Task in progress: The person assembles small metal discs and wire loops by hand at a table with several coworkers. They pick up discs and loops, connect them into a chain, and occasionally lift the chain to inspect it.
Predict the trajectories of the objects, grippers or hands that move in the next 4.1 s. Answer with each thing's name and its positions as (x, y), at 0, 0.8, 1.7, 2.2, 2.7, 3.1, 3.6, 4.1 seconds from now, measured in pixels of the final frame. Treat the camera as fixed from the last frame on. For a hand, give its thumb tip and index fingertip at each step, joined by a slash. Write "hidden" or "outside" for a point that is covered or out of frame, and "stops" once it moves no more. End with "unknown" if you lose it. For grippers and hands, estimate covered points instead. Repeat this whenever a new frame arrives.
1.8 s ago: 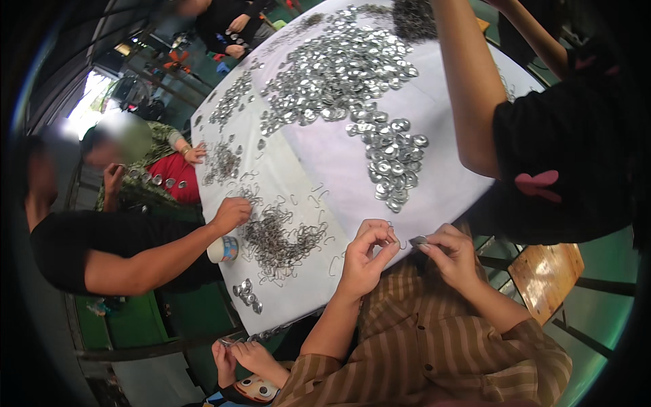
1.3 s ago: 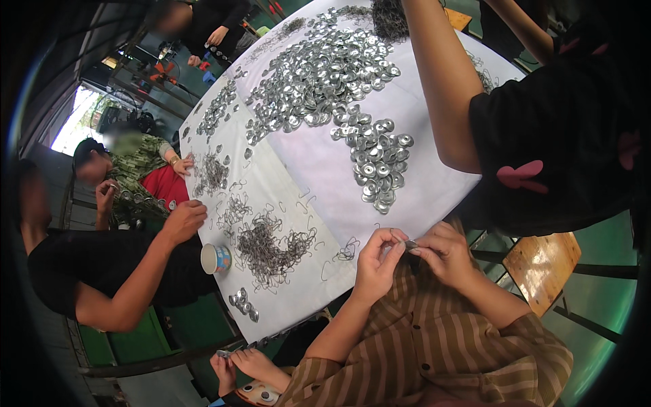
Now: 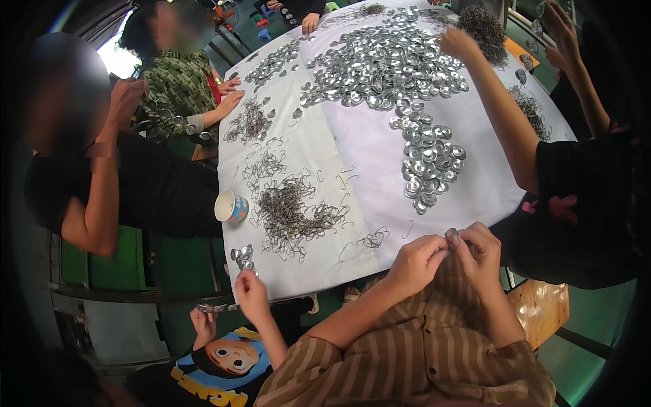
long chain of metal discs: (452, 238) (447, 251) (455, 242) (455, 244) (450, 257) (449, 260) (442, 242) (450, 241)
bent wire hook: hidden (326, 175) (448, 233) (448, 230) hidden hidden hidden hidden
shiny metal disc: hidden hidden hidden hidden hidden (435, 166) (442, 221) (451, 234)
left hand: (440, 247)/(441, 241) (342, 183)/(341, 185) (448, 243)/(447, 239) (446, 242)/(446, 234) (443, 254)/(443, 249) (444, 257)/(444, 252) (439, 241)/(436, 235) (440, 245)/(440, 238)
right hand: (455, 239)/(454, 235) (454, 254)/(455, 249) (460, 242)/(459, 237) (459, 247)/(460, 240) (456, 212)/(456, 208) (427, 177)/(434, 171) (445, 223)/(445, 218) (455, 238)/(458, 235)

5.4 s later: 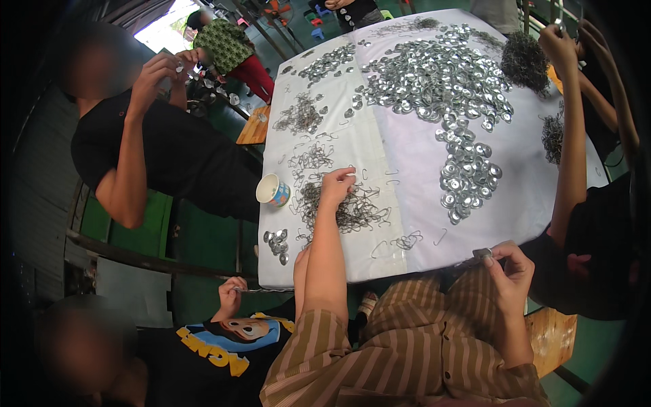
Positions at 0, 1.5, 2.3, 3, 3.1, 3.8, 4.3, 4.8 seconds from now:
long chain of metal discs: (480, 257) (343, 303) (332, 325) (337, 326) (339, 325) (356, 331) (375, 315) (380, 311)
six-disc metal chain: hidden (165, 202) (165, 202) (165, 202) (221, 310) (202, 347) (213, 351) (212, 359)
bent wire hook: (352, 176) (307, 280) hidden hidden hidden hidden hidden hidden
left hand: (355, 177)/(356, 175) (308, 284)/(309, 279) (308, 302)/(309, 300) (319, 311)/(319, 308) (326, 310)/(325, 307) (344, 322)/(342, 318) (359, 306)/(357, 304) (363, 300)/(359, 299)
right hand: (486, 260)/(491, 258) (335, 269)/(336, 259) (286, 231)/(280, 202) (291, 265)/(283, 240) (302, 274)/(294, 257) (321, 292)/(325, 288) (350, 289)/(356, 286) (354, 292)/(360, 288)

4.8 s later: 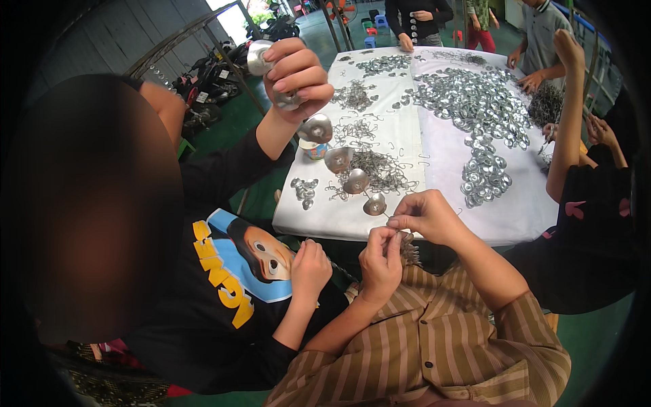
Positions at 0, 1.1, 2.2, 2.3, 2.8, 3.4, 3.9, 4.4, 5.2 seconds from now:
long chain of metal discs: (409, 249) (419, 247) (485, 238) (493, 234) (521, 206) (521, 192) (540, 181) (561, 172) (556, 184)
six-disc metal chain: (339, 159) (380, 118) (442, 134) (459, 139) (537, 192) (555, 209) (562, 194) (563, 183) (559, 157)
bent wire hook: hidden hidden hidden hidden hidden hidden hidden (403, 158) (584, 98)
left hand: (396, 235)/(393, 234) (401, 235)/(400, 232) outside outside (549, 101)/(544, 93) (562, 136)/(560, 132) (404, 156)/(405, 158) (401, 161)/(398, 160) (582, 95)/(576, 97)
right hand: (392, 223)/(397, 222) (412, 224)/(416, 219) (460, 230)/(466, 221) (468, 237)/(475, 219) (562, 199)/(556, 161) (579, 176)/(574, 156) (595, 153)/(587, 146) (600, 136)/(594, 134) (592, 117)/(589, 116)

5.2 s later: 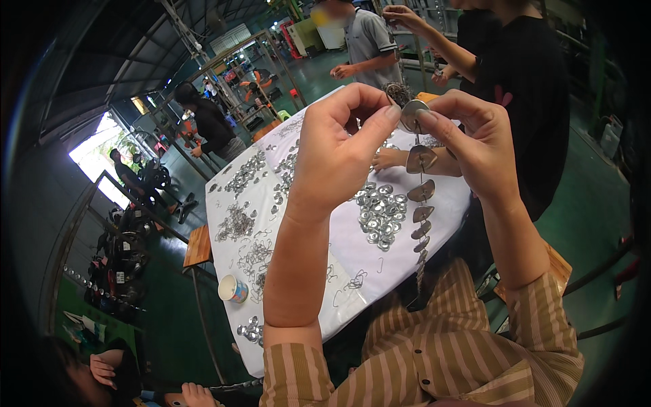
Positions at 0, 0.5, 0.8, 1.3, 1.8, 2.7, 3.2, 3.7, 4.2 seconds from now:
long chain of metal discs: (422, 214) (416, 216) (420, 208) (501, 239) (539, 255) hidden hidden hidden hidden
six-disc metal chain: (421, 160) (411, 158) (416, 133) (536, 187) (576, 213) hidden hidden hidden hidden
bent wire hook: (401, 108) (396, 76) hidden hidden hidden hidden hidden hidden hidden
left hand: (395, 110)/(392, 115) (399, 82)/(398, 89) (402, 48)/(393, 42) (352, 201)/(348, 196) (393, 263)/(391, 256) (391, 261)/(384, 256) (387, 259)/(382, 255) (382, 255)/(378, 251) (377, 252)/(373, 250)
right hand: (420, 117)/(417, 115) (407, 115)/(405, 111) (414, 74)/(401, 68) unknown

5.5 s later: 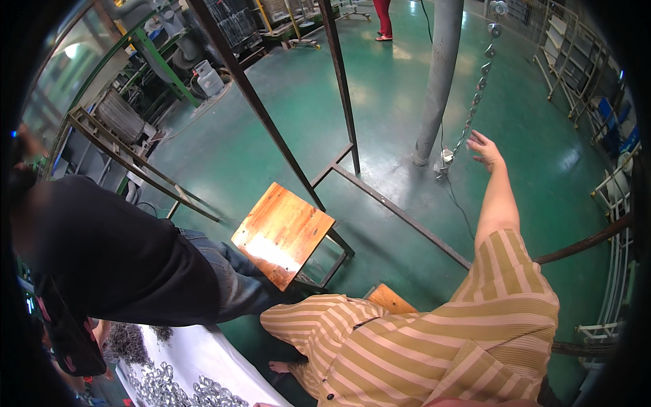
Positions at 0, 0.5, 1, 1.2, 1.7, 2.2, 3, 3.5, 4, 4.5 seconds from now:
long chain of metal discs: (481, 86) (492, 98) (466, 87) (472, 85) (477, 87) (490, 83) stops
six-disc metal chain: (494, 28) (505, 45) (484, 31) (489, 29) (495, 28) (504, 32) hidden hidden hidden hidden
short chain of metal discs: (448, 163) (462, 167) (434, 157) (424, 164) (431, 156) (417, 162) (241, 296) (253, 371) (268, 379) (262, 385)
left hand: (262, 404)/(256, 406) (261, 405)/(259, 406) (264, 404)/(260, 405) (263, 404)/(259, 405) (262, 404)/(257, 406) (261, 402)/(255, 405) outside (256, 384)/(245, 381) (267, 385)/(261, 386) (266, 388)/(262, 390)
right hand: (468, 141)/(473, 130) (468, 153)/(475, 144) (436, 153)/(437, 146) (429, 151)/(431, 148) (431, 140)/(432, 143) (415, 147)/(415, 146) (247, 272)/(241, 269) (259, 375)/(255, 374) (277, 378)/(270, 378) (253, 367)/(247, 370)

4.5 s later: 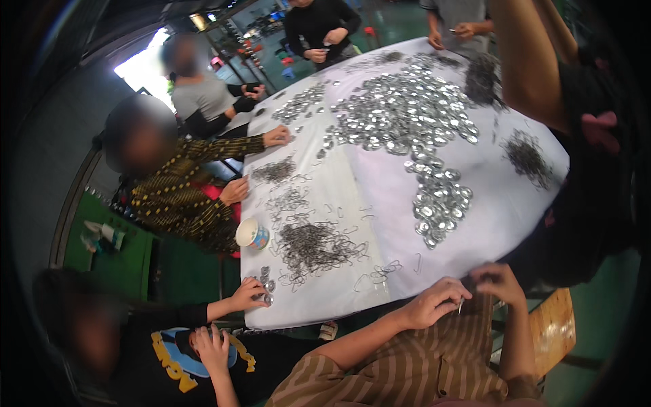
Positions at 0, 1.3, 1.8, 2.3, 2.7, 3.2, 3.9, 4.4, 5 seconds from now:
short chain of metal discs: (460, 305) (459, 278) (461, 286) (453, 294) (447, 299) (444, 295) (441, 281) (454, 291) (459, 299)
shiny metal disc: hidden (460, 275) (461, 284) (453, 291) (447, 298) hidden hidden hidden hidden
bent wire hook: hidden hidden hidden hidden (337, 225) (373, 242) (437, 271) (451, 285) (458, 294)
left hand: (454, 307)/(455, 304) (455, 291)/(454, 286) (422, 270)/(422, 262) (361, 246)/(361, 243) (346, 233)/(346, 234) (360, 225)/(359, 224) (434, 275)/(435, 272) (448, 288)/(449, 283) (454, 297)/(452, 295)
right hand: (475, 290)/(473, 276) (464, 280)/(464, 277) (467, 290)/(467, 285) (460, 297)/(460, 292) (454, 305)/(454, 300) (443, 301)/(445, 298) (446, 291)/(448, 289) (457, 296)/(460, 294) (448, 242)/(443, 227)

